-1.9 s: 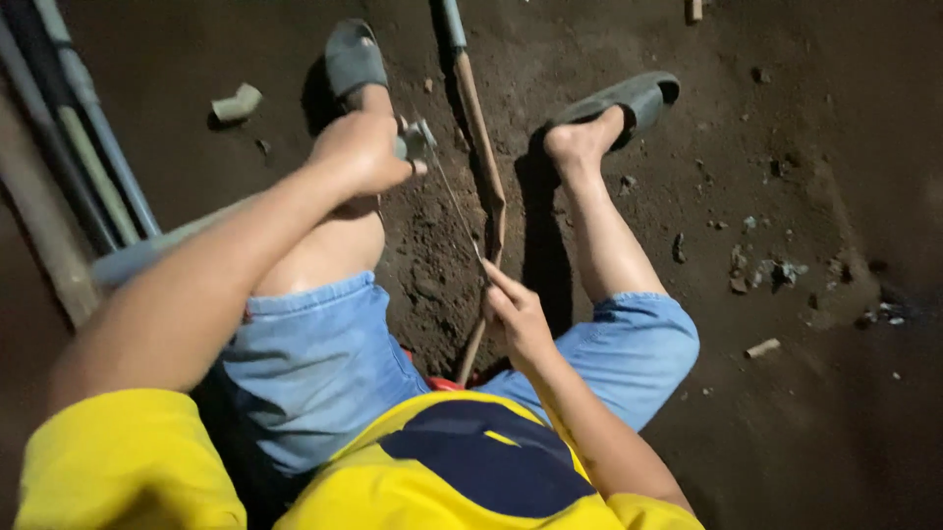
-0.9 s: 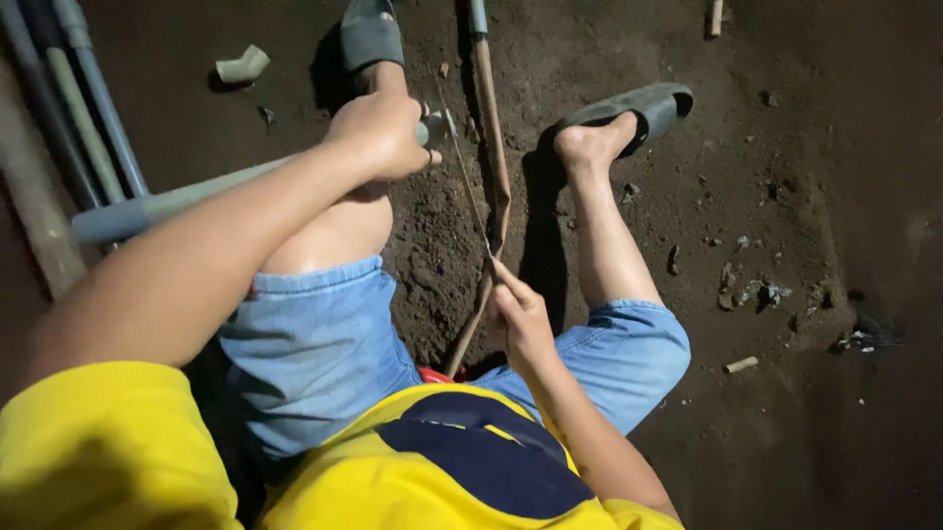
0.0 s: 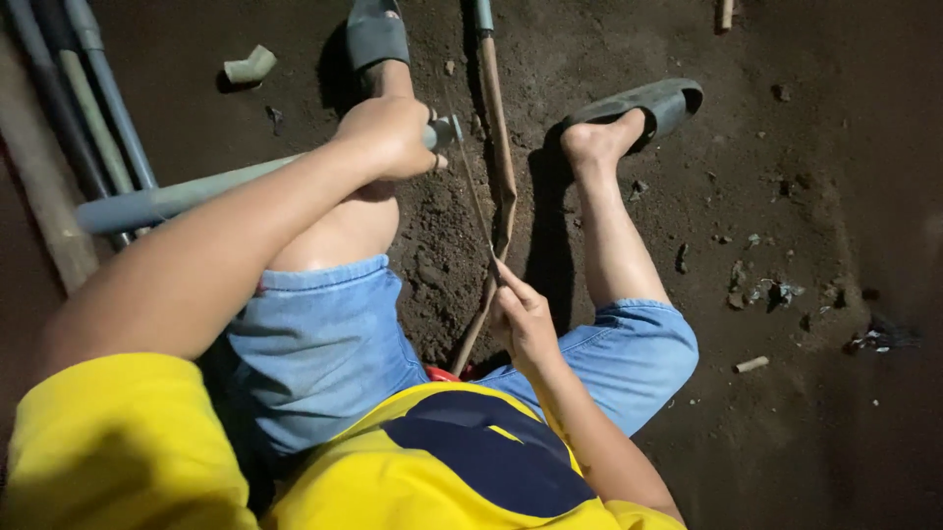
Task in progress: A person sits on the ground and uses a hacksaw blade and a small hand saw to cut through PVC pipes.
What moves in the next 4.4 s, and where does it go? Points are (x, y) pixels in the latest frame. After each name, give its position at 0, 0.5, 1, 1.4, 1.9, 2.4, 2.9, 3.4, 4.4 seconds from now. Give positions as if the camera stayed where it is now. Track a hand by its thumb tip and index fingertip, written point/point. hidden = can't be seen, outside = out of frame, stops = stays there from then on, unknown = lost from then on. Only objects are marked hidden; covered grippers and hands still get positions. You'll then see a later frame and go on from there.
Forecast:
grey PVC pipe with coupling: (255, 175) (313, 178) (303, 188) (284, 186) (335, 176) (339, 183) (323, 187) (260, 194) (280, 190)
small hand saw: (473, 191) (502, 198) (492, 213) (483, 212) (512, 185) (532, 190) (501, 213) (476, 220) (469, 170)
left hand: (433, 162)/(411, 148) (472, 179)/(451, 163) (465, 200)/(451, 175) (456, 195)/(427, 169) (486, 192)/(471, 176) (495, 179)/(480, 162) (476, 179)/(452, 167) (441, 186)/(420, 162) (449, 196)/(432, 172)
right hand: (502, 291)/(492, 261) (526, 291)/(525, 262) (499, 299)/(505, 270) (491, 288)/(492, 259) (531, 277)/(524, 250) (668, 161)/(656, 126) (522, 307)/(517, 281) (486, 311)/(487, 285) (484, 275)/(483, 249)

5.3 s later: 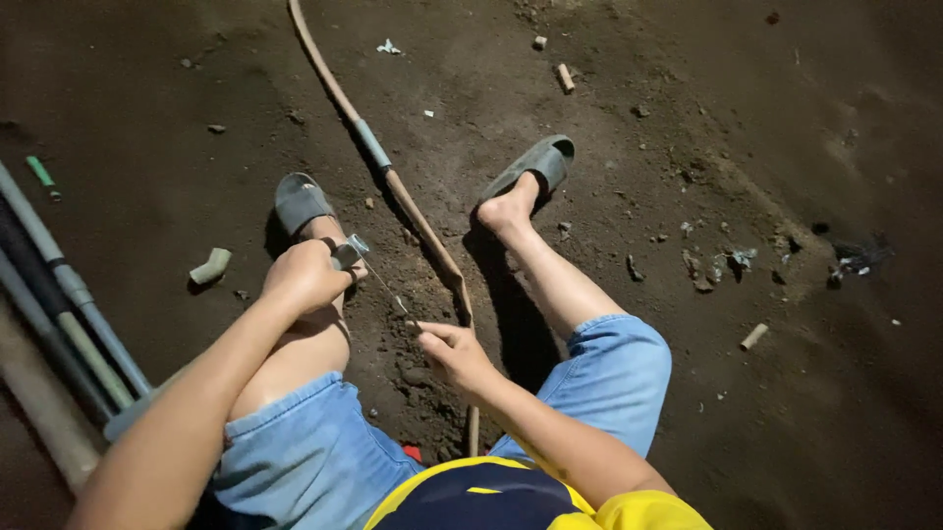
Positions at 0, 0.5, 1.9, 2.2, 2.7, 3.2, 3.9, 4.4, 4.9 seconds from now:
grey PVC pipe with coupling: (221, 342) (220, 339) (205, 353) (213, 345) (230, 336) (231, 339) (207, 340) stops
small hand saw: (374, 274) (384, 284) (387, 296) (384, 271) (388, 261) (396, 272) (387, 279) (383, 267) (381, 301)
left hand: (346, 283)/(334, 266) (342, 280)/(334, 264) (344, 279)/(328, 271) (359, 281)/(337, 275) (364, 272)/(342, 263) (359, 266)/(336, 260) (349, 273)/(324, 255) (350, 272)/(327, 256) (368, 281)/(329, 260)
right hand: (423, 336)/(412, 325) (428, 341)/(413, 330) (432, 351)/(427, 343) (426, 340)/(423, 330) (434, 323)/(419, 322) (439, 332)/(425, 324) (432, 338)/(420, 330) (437, 330)/(424, 322) (423, 350)/(419, 337)

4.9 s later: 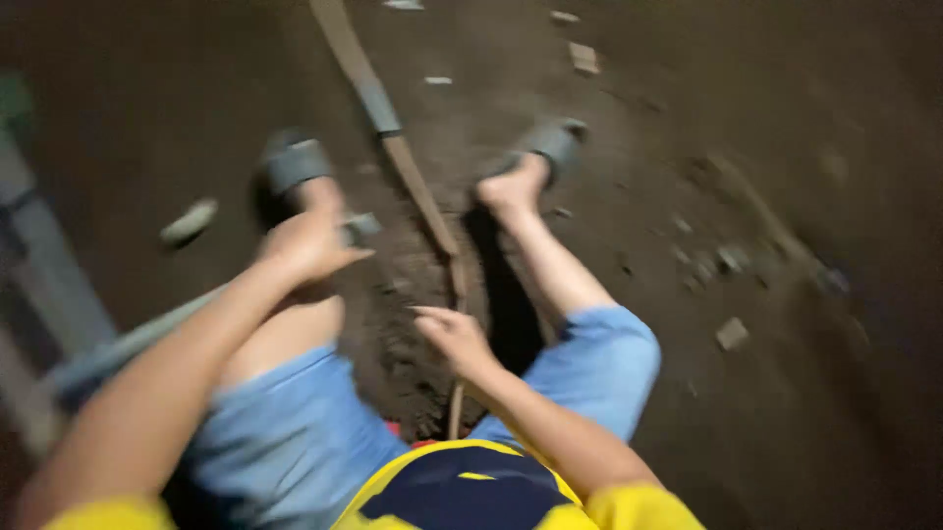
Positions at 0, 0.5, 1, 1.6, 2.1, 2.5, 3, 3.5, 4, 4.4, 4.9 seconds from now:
grey PVC pipe with coupling: (199, 305) (343, 209) (312, 211) (322, 235) (311, 228) (304, 227) (326, 239) (328, 235) (316, 223) (319, 226) (191, 323)
small hand saw: (380, 275) (392, 241) (371, 244) (359, 246) (355, 246) (357, 250) (351, 237) (354, 230) (358, 252) (368, 258) (397, 261)
left hand: (370, 253)/(330, 230) (340, 238)/(311, 239) (322, 233)/(290, 237) (342, 250)/(300, 265) (314, 255)/(293, 258) (318, 244)/(291, 254) (344, 256)/(307, 264) (344, 250)/(310, 254) (320, 242)/(299, 246) (327, 243)/(302, 250) (356, 246)/(339, 230)
right hand: (421, 327)/(417, 314) (434, 316)/(422, 304) (432, 327)/(420, 315) (420, 327)/(411, 315) (417, 327)/(405, 315) (416, 331)/(402, 302) (407, 319)/(393, 291) (409, 314)/(395, 287) (416, 339)/(405, 308) (427, 337)/(412, 305) (462, 316)/(446, 296)

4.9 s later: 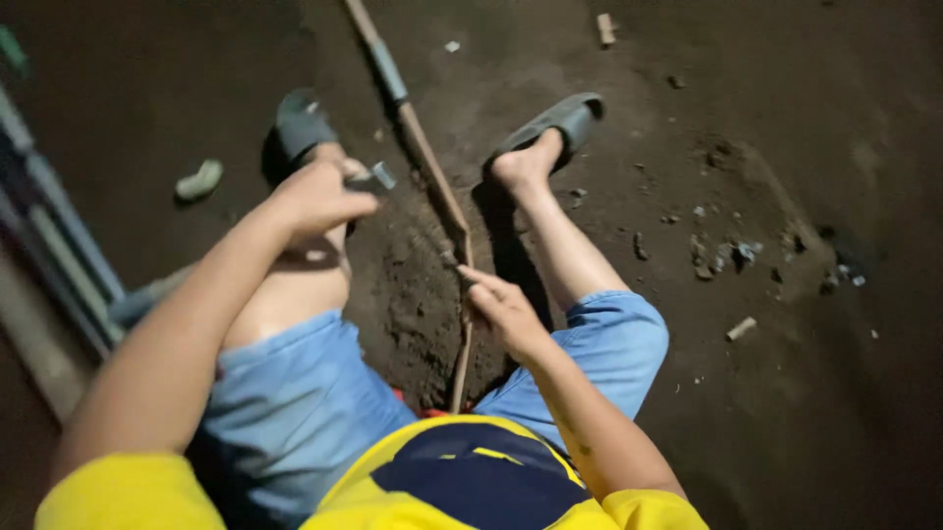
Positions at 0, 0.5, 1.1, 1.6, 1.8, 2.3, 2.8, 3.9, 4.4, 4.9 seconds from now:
grey PVC pipe with coupling: (206, 265) (199, 275) (183, 282) (187, 278) (203, 274) (233, 255) (354, 176) (362, 180) (364, 194) (224, 258)
small hand saw: (417, 228) (423, 212) (411, 206) (408, 216) (404, 190) (408, 188) (396, 197) (404, 201) (401, 221) (424, 219)
left hand: (380, 206)/(363, 189) (370, 191)/(354, 167) (362, 193)/(340, 181) (359, 200)/(337, 179) (381, 209)/(361, 187) (380, 216)/(366, 193) (358, 199)/(355, 161) (370, 205)/(361, 173) (376, 216)/(356, 189) (391, 220)/(370, 192)
right hand: (476, 292)/(462, 269) (487, 310)/(472, 261) (481, 312)/(461, 264) (480, 323)/(452, 268) (464, 315)/(441, 244) (458, 305)/(434, 235) (460, 331)/(442, 257) (473, 336)/(444, 265) (468, 342)/(440, 278) (462, 291)/(454, 266)

